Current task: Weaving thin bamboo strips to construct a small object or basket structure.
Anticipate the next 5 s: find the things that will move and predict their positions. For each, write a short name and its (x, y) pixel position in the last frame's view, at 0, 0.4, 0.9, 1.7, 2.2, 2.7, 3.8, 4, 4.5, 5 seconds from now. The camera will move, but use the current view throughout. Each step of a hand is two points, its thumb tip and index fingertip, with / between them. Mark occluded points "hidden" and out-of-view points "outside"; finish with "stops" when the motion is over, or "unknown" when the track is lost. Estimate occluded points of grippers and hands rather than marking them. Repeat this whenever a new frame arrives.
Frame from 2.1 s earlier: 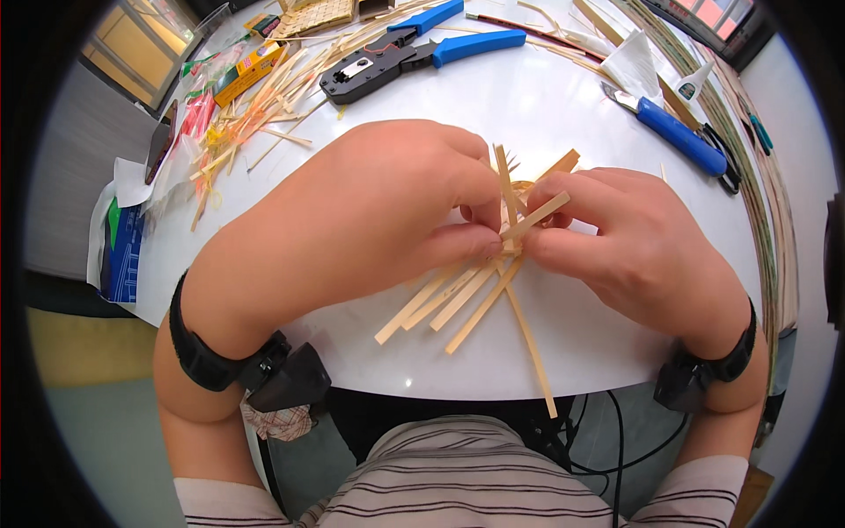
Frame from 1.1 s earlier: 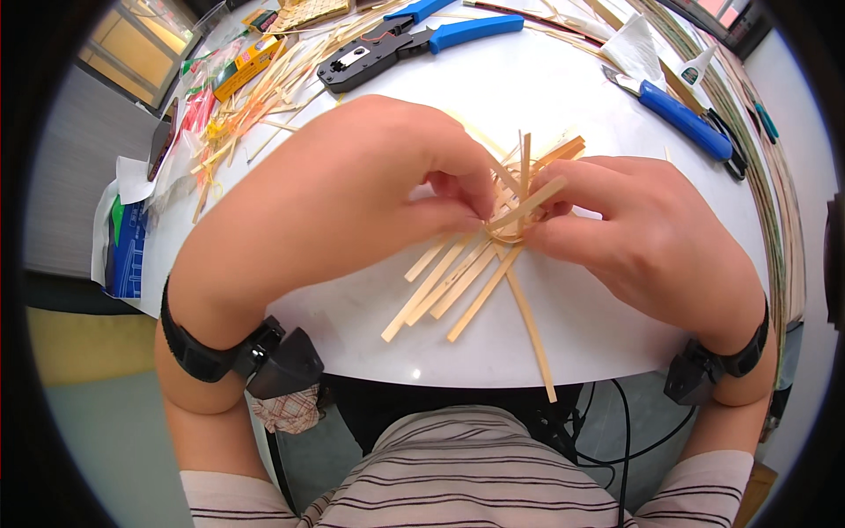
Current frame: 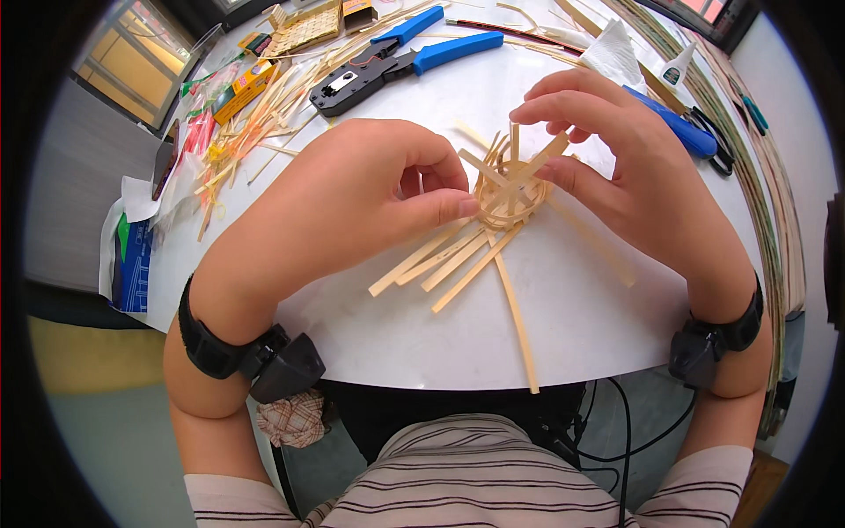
woven bamboo basket frame: (508, 198) (511, 201) (519, 181) (511, 116) (512, 111) (511, 114) (523, 120) (524, 119) (526, 108) (531, 111)
bamboo strip ring: hidden hidden (582, 144) (588, 127) (592, 125) (601, 130) (595, 132) (596, 134) (597, 123) (598, 122)
left hand: (460, 209)/(445, 190) (466, 205)/(454, 189) (496, 206)/(496, 207) (485, 145)/(485, 132) (481, 137)/(486, 131) (483, 141)/(487, 136) (476, 132)/(484, 94) (473, 130)/(479, 94) (466, 108)/(478, 86) (475, 121)/(485, 90)
right hand: (547, 165)/(532, 123) (538, 177)/(549, 158) (545, 146)/(557, 116) (546, 130)/(515, 117) (544, 133)/(509, 109) (541, 142)/(515, 124) (545, 139)/(524, 115) (543, 142)/(523, 117) (548, 133)/(526, 109) (550, 134)/(523, 107)

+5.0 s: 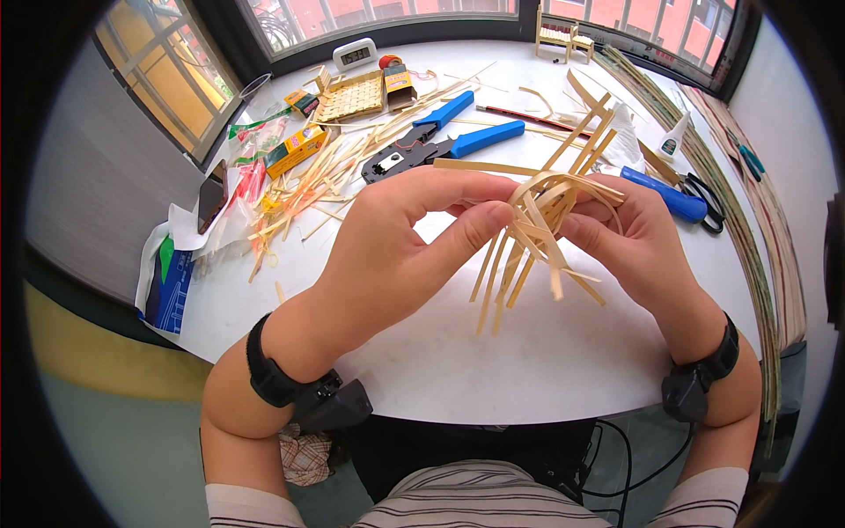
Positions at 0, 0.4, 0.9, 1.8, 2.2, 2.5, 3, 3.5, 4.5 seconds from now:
woven bamboo basket frame: (543, 207) (541, 210) (540, 211) (533, 210) (540, 217) (539, 225) (529, 234) (528, 232) (528, 252)
bamboo strip ring: (594, 211) (592, 215) (589, 216) (600, 217) (606, 217) (593, 193) (575, 212) (566, 217) (547, 226)
left hand: (503, 219)/(509, 191) (502, 219)/(509, 193) (511, 224)/(510, 199) (496, 218)/(504, 206) (498, 227)/(506, 213) (503, 225)/(510, 221) (493, 221)/(505, 232) (498, 222)/(504, 231) (504, 243)/(503, 248)
right hand: (557, 224)/(537, 200) (553, 226)/(534, 201) (552, 228)/(532, 199) (577, 204)/(584, 181) (568, 209)/(578, 184) (563, 209)/(566, 192) (573, 201)/(554, 188) (565, 215)/(555, 185) (563, 219)/(563, 206)

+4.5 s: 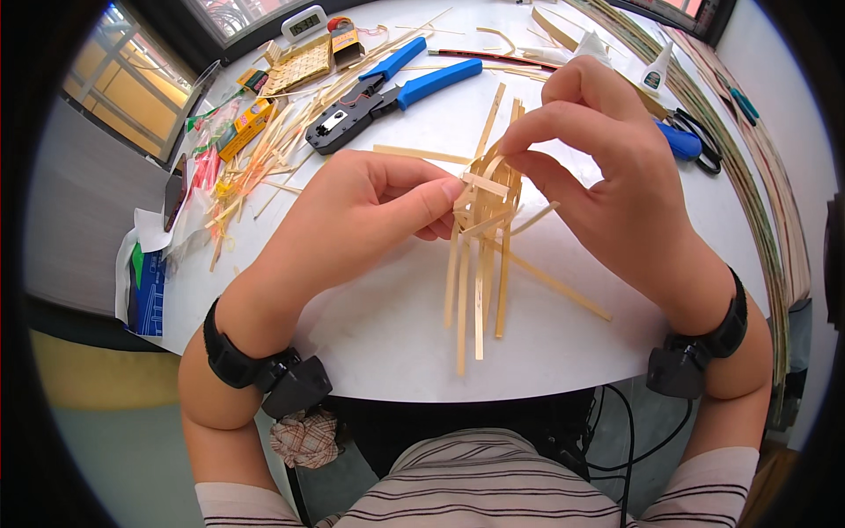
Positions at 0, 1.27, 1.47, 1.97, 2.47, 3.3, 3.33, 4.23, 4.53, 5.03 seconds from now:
woven bamboo basket frame: (487, 198) (480, 218) (487, 223) (487, 223) (488, 229) (496, 254) (496, 255) (501, 257) stops
bamboo strip ring: (508, 165) (539, 154) (540, 156) (538, 153) (567, 168) hidden hidden hidden hidden hidden
left hand: (459, 190)/(464, 197) (435, 171)/(422, 146) (468, 217)/(478, 162) (472, 241)/(471, 166) (426, 180)/(437, 159) (445, 257)/(475, 235) (445, 258)/(475, 236) (427, 228)/(463, 222) (432, 238)/(467, 234) (434, 245)/(455, 237)
right hand: (529, 157)/(523, 138) (549, 111)/(534, 104) (546, 115)/(532, 106) (553, 112)/(533, 102) (561, 131)/(561, 125) (504, 215)/(503, 201) (505, 217)/(504, 202) (519, 215)/(502, 195) (523, 219)/(512, 202) (525, 216)/(501, 192)

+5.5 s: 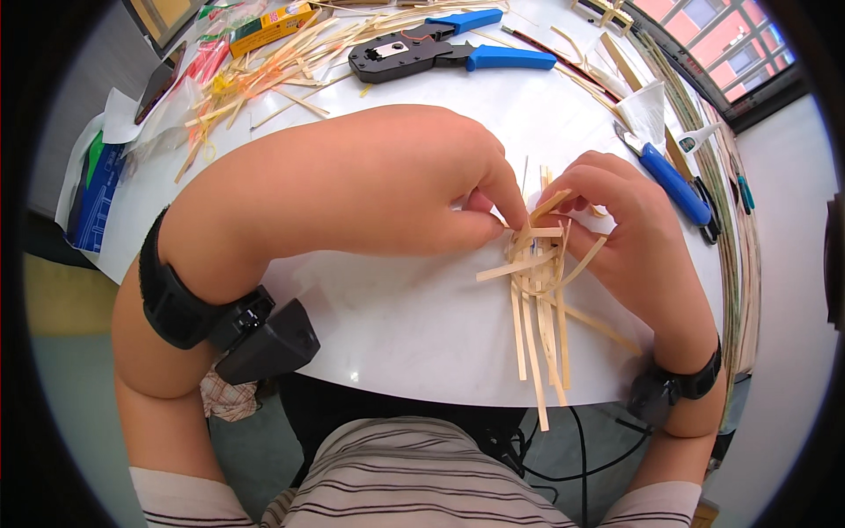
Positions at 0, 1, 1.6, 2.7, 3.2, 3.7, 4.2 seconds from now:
woven bamboo basket frame: (536, 261) (530, 254) (530, 265) (503, 241) (506, 232) (511, 240) (510, 241)
bamboo strip ring: hidden (592, 189) (608, 177) (628, 162) (592, 176) (595, 179) (597, 184)
left hand: (478, 226)/(494, 226) (480, 233)/(496, 218) (494, 267)/(510, 236) (502, 153)/(477, 131) (448, 248)/(453, 219) (442, 178)/(477, 185) (460, 212)/(477, 195)
right hand: (551, 224)/(553, 204) (621, 172)/(620, 152) (610, 159)/(614, 156) (628, 135)/(622, 117) (601, 151)/(593, 145) (605, 154)/(591, 143) (600, 156)/(587, 140)

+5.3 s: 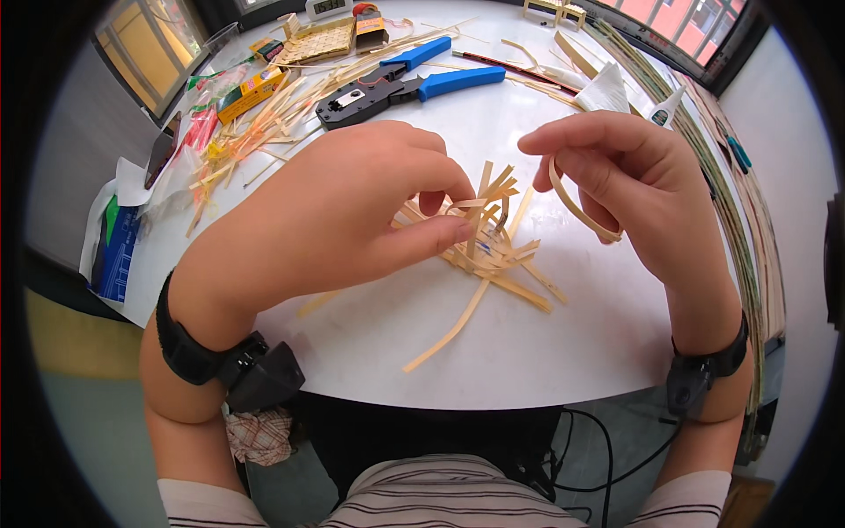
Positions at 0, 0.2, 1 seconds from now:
woven bamboo basket frame: (483, 242) (483, 245) (501, 247)
bamboo strip ring: (584, 201) (570, 211) (538, 218)
left hand: (451, 234)/(451, 205) (462, 233)/(451, 194) (487, 232)/(464, 222)
right hand: (556, 153)/(528, 144) (543, 170)/(533, 169) (533, 204)/(504, 179)

